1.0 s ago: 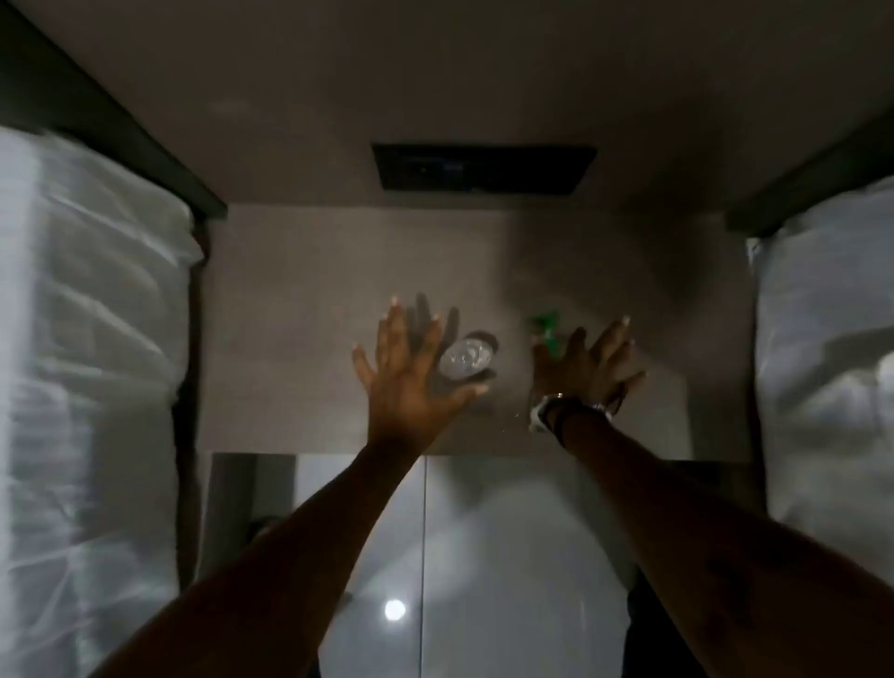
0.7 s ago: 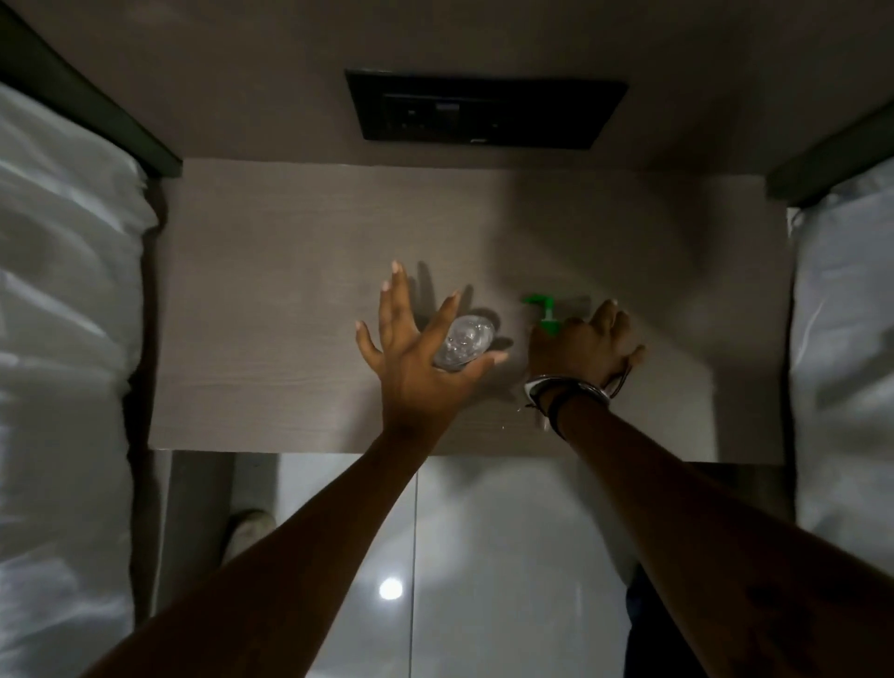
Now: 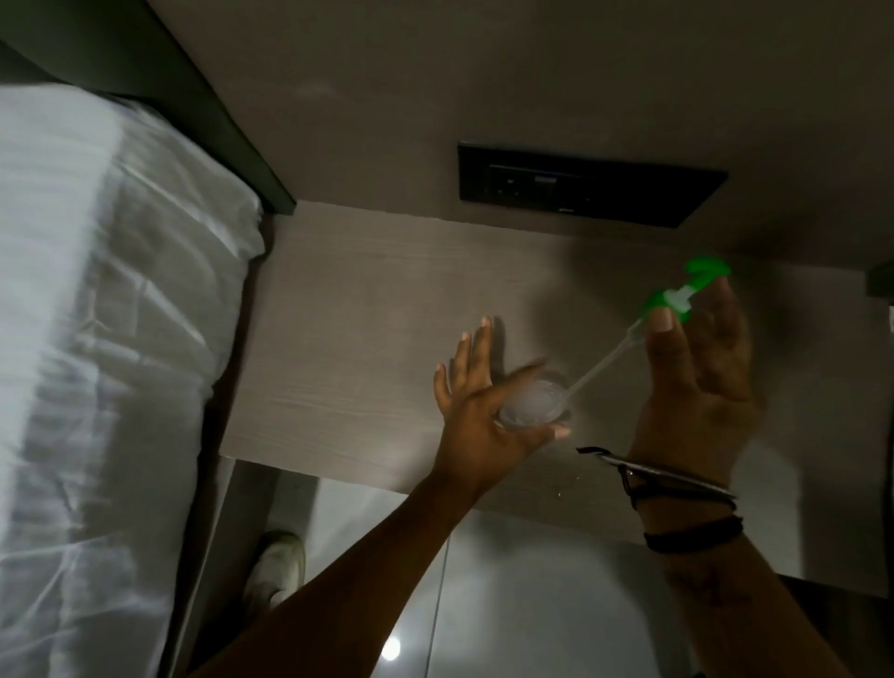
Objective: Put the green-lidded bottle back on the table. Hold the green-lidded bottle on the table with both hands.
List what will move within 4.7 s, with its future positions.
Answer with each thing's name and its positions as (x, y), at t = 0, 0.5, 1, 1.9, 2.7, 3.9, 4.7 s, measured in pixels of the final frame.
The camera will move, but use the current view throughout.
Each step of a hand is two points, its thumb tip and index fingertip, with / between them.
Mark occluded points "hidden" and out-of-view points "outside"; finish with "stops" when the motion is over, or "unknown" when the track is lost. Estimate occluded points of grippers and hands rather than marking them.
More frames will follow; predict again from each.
green pump lid with clear tube: (677, 298) (590, 364) (550, 397) (552, 392) (556, 394) (546, 378) (546, 390)
left hand: (569, 433)/(546, 366) (569, 422)/(549, 370) (566, 423)/(551, 363) (561, 424)/(553, 376) (563, 418)/(556, 379) (555, 419)/(536, 399) (558, 428)/(559, 362)
right hand: (651, 309)/(681, 286) (564, 380)/(587, 360) (543, 425)/(554, 389) (520, 420)/(531, 361) (527, 412)/(538, 374) (519, 404)/(548, 369) (561, 403)/(525, 375)

